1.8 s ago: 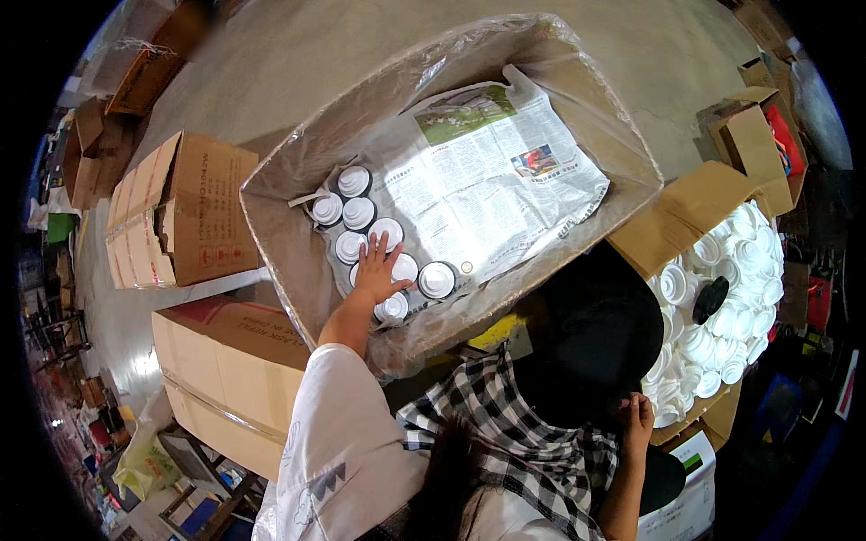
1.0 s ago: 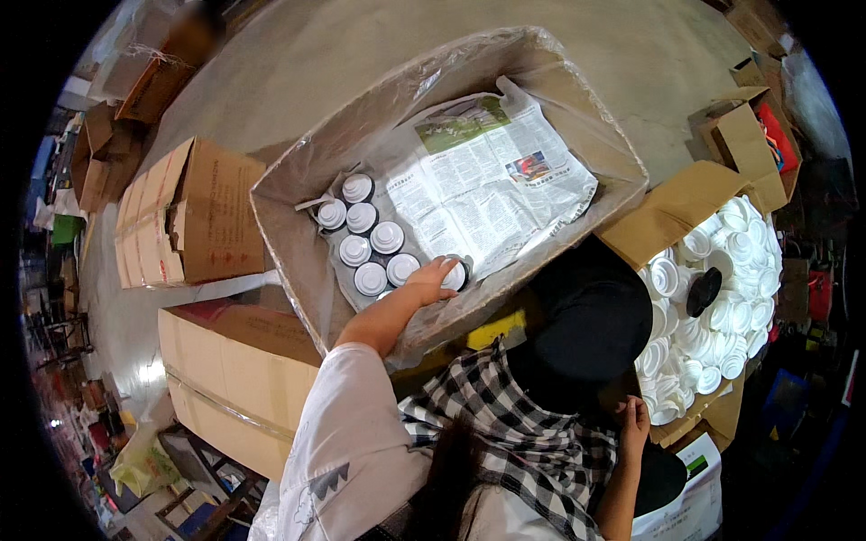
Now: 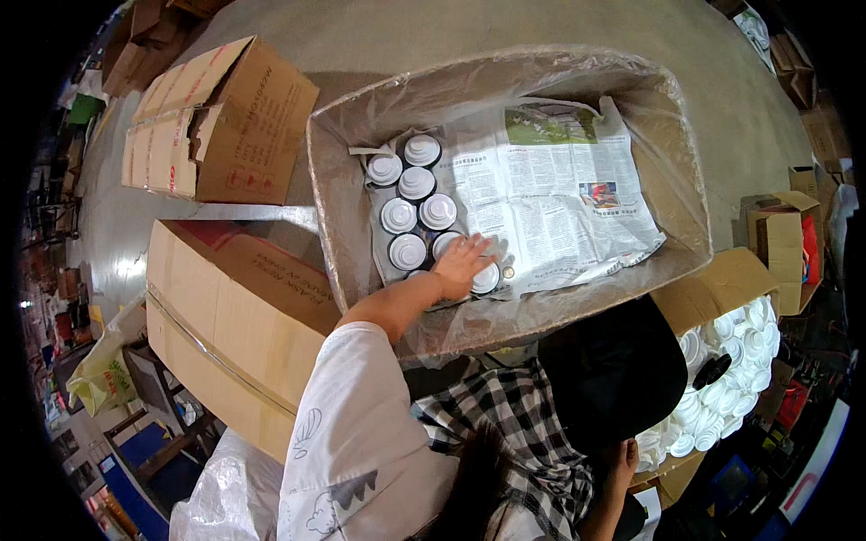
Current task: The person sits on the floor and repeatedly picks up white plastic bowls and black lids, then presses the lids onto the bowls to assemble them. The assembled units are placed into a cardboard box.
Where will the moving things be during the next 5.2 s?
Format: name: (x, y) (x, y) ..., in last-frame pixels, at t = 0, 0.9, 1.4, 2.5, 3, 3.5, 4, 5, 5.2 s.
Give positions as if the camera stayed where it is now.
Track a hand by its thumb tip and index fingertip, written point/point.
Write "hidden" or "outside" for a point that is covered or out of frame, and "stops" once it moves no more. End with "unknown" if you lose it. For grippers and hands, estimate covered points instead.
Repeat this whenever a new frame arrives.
white bowl with black lid: (483, 277) (496, 269) (496, 269) (496, 269) (496, 269) (496, 269) (496, 269) (455, 149) (451, 151)
white bowl with black lid: (448, 248) (449, 250) (452, 251) (460, 279) stops
white bowl with black lid: (437, 211) (437, 211) (437, 211) (437, 211) (447, 222) (451, 245) stops
white bowl with black lid: (417, 184) (417, 184) (417, 184) (417, 184) (417, 184) (435, 202) (438, 213) stops
white bowl with black lid: (422, 150) (422, 150) (422, 150) (422, 150) (422, 150) (422, 150) (419, 176) hidden hidden
left hand: (472, 279)/(492, 255) (447, 271)/(457, 244) (454, 270)/(458, 244) (465, 289)/(463, 263) (459, 211)/(446, 194) (467, 199)/(458, 168) (436, 189)/(427, 172) (459, 173)/(448, 138) (449, 168)/(445, 139)
right hand: (625, 439)/(618, 442) (625, 441)/(617, 441) (625, 439)/(618, 438) (622, 436)/(617, 435) (618, 438)/(613, 438) (616, 438)/(619, 426) (610, 443)/(614, 430) (609, 437)/(613, 424) (606, 444)/(611, 426)

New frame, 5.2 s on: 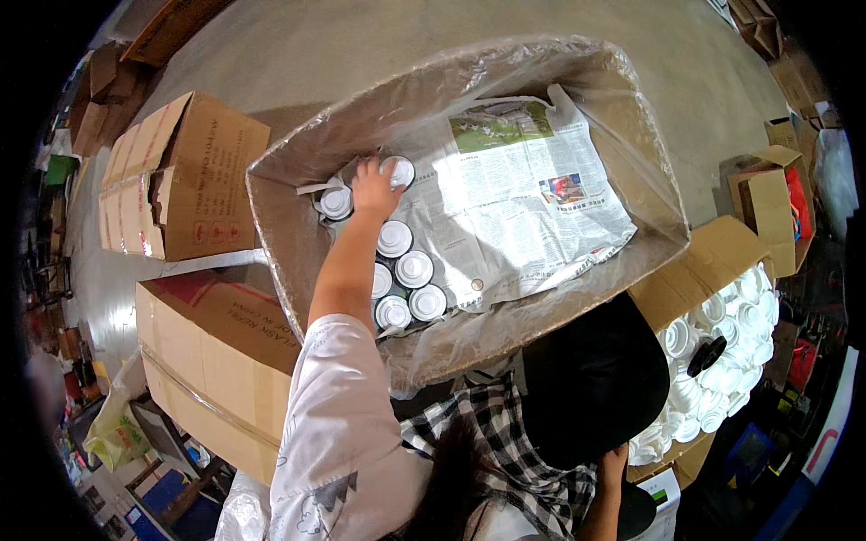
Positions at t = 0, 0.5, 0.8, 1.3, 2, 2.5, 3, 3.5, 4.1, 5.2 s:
black plastic lid: (702, 360) (702, 360) (702, 360) (705, 354) (694, 359) (724, 382) (739, 408) (734, 407) (712, 426) (710, 434)
white plastic bowl: hidden hidden hidden (684, 391) (719, 386) (725, 432) (729, 434) (738, 450) (718, 454) (712, 443)
left hand: (400, 189)/(392, 160) (426, 207)/(414, 191) (467, 198)/(465, 180) (714, 355)/(712, 330) (709, 342)/(711, 334) (720, 395)/(730, 364) (738, 409)/(747, 394) (742, 375)/(744, 399) (737, 397)/(722, 417) (737, 409)/(720, 424)
right hand: (604, 442)/(608, 423) (611, 436)/(610, 427) (650, 429)/(646, 427) (690, 397)/(689, 394) (721, 392)/(725, 383) (722, 436)/(731, 419) (732, 452)/(732, 417) (740, 470)/(742, 427) (697, 463)/(738, 449) (689, 453)/(733, 435)

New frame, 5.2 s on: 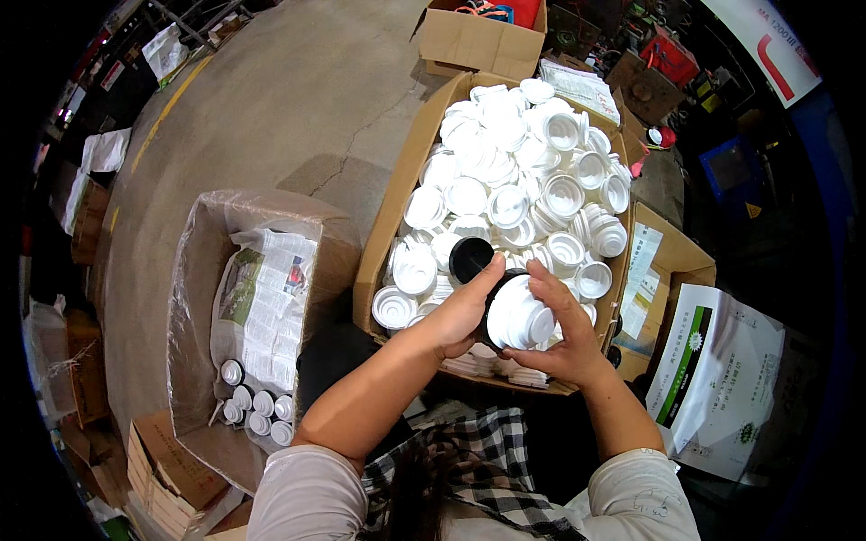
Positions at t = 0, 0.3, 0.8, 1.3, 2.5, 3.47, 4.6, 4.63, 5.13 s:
black plastic lid: (509, 310) (514, 287) (540, 296) (516, 274) (301, 404) stops
white plastic bowl: (521, 315) (525, 298) (545, 307) (513, 288) (300, 397) stops
black plastic lid: (471, 260) (471, 260) (471, 260) (471, 260) (489, 260) (419, 349) (436, 494) (438, 490) (433, 512)
white plastic bowl: hidden hidden hidden hidden hidden (445, 370) (483, 460) (490, 457) (463, 461)
left hand: (501, 253)/(535, 275) (538, 319)/(526, 271) (550, 325)/(535, 284) (493, 252)/(499, 277) (300, 387)/(293, 393) (382, 358)/(380, 321) (386, 421)/(467, 427) (384, 419)/(464, 426) (390, 433)/(461, 435)
right hand: (513, 351)/(529, 281) (519, 348)/(542, 266) (576, 274)/(552, 272) (532, 265)/(524, 268) (499, 287)/(512, 267) (475, 353)/(467, 345) (500, 474)/(502, 439) (499, 475)/(506, 441) (469, 491)/(471, 478)

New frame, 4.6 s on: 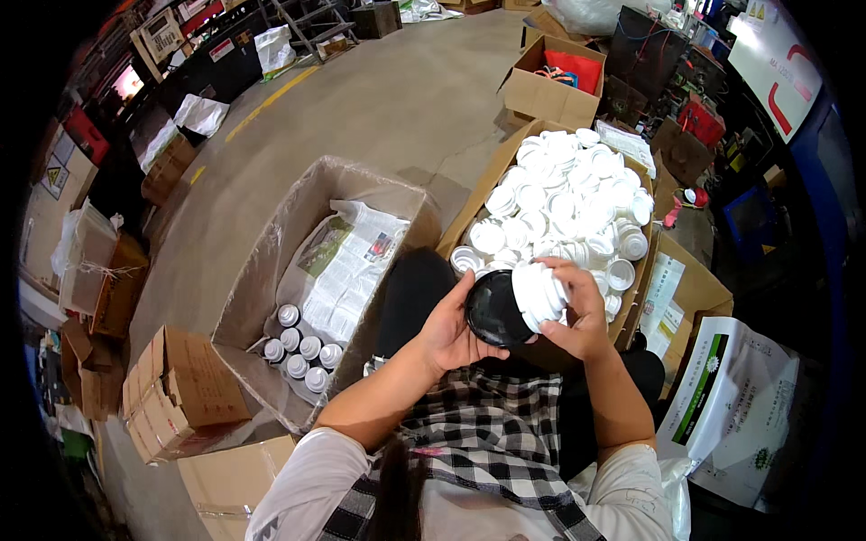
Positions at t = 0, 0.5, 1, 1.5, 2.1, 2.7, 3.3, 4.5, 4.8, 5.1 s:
black plastic lid: (499, 308) (496, 314) (495, 314) (493, 313) (550, 273) (572, 237) (323, 322) hidden hidden hidden
white plastic bowl: (539, 295) (516, 314) (512, 314) (510, 313) (545, 293) (571, 251) (323, 318) hidden hidden hidden
bunch of black lids: hidden hidden hidden hidden hidden hidden hidden (610, 425) (611, 431) (616, 397)
left hand: (466, 270)/(521, 284) (468, 280)/(516, 300) (466, 279)/(517, 305) (472, 281)/(515, 309) (528, 267)/(535, 266) (558, 236)/(554, 240) (320, 316)/(302, 320) (369, 227)/(367, 227) (386, 234)/(381, 235) (393, 228)/(385, 229)
right hand: (542, 324)/(551, 268) (516, 346)/(525, 296) (510, 347)/(521, 299) (508, 347)/(517, 299) (577, 270)/(557, 265) (598, 237)/(574, 237) (550, 290)/(544, 297) (647, 425)/(644, 426) (606, 431)/(615, 434) (610, 411)/(614, 409)

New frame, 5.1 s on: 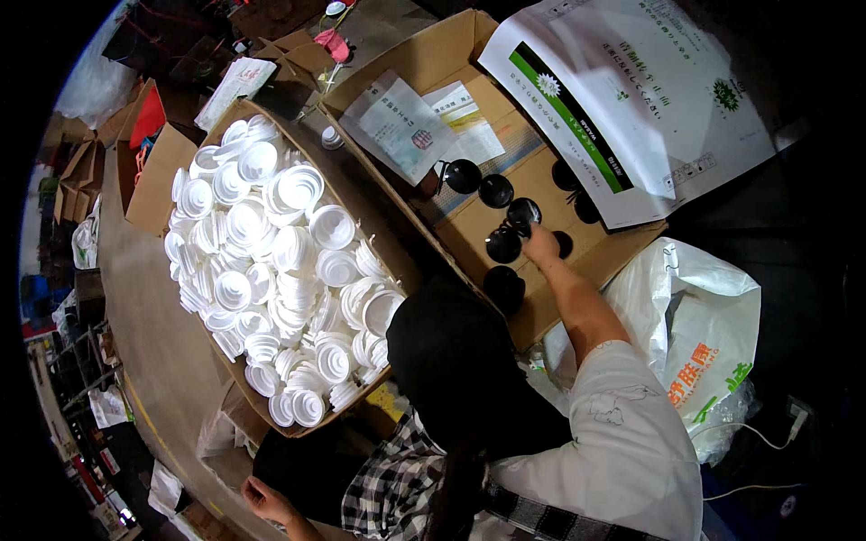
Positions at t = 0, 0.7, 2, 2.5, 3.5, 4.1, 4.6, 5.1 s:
bunch of black lids: (516, 229) (511, 232) (436, 469) (480, 451) (452, 478) (484, 451) (440, 468) (452, 519)
black plastic lid: hidden hidden (420, 445) (458, 452) (428, 478) (275, 372) (284, 353) (284, 353)
left hand: (249, 477)/(250, 477) (256, 480)/(258, 477) (381, 502)/(419, 465) (435, 471)/(430, 463) (441, 504)/(431, 485) (269, 422)/(271, 392) (442, 527)/(419, 456) outside/(474, 491)
right hand: (528, 243)/(529, 233) (513, 242)/(523, 228) (493, 484)/(449, 459) (524, 427)/(525, 402) (484, 491)/(467, 477) (448, 461)/(440, 449) (422, 486)/(421, 473) outside

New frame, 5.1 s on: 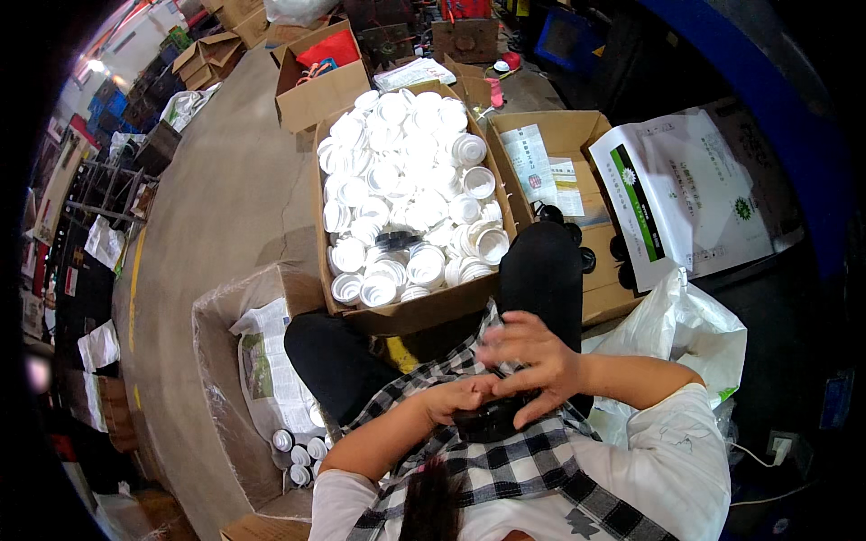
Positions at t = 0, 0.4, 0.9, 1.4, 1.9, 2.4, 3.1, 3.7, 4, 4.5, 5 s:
bunch of black lids: (487, 417) (494, 413) (387, 270) (405, 248) stops
bunch of black lids: (568, 233) (568, 233) (568, 233) (568, 233) (566, 256) (554, 240) (538, 232) (540, 165) (458, 251) (428, 393) (405, 425)
left hand: (475, 399)/(524, 383) (488, 421)/(510, 379) (385, 268)/(365, 246) (364, 251)/(351, 237) (344, 247)/(339, 243) (350, 249)/(348, 249) (351, 254)/(349, 254) (428, 264)/(428, 255) (460, 292)/(426, 252) (410, 386)/(422, 344) (423, 436)/(419, 390)
right hand: (512, 421)/(508, 382) (525, 428)/(550, 391) (685, 347)/(698, 349) (583, 221)/(590, 228) (585, 274)/(597, 264) (565, 242)/(577, 239) (543, 229)/(551, 220) (557, 175)/(562, 155) (470, 273)/(491, 226) (483, 398)/(450, 336) (523, 368)/(547, 349)

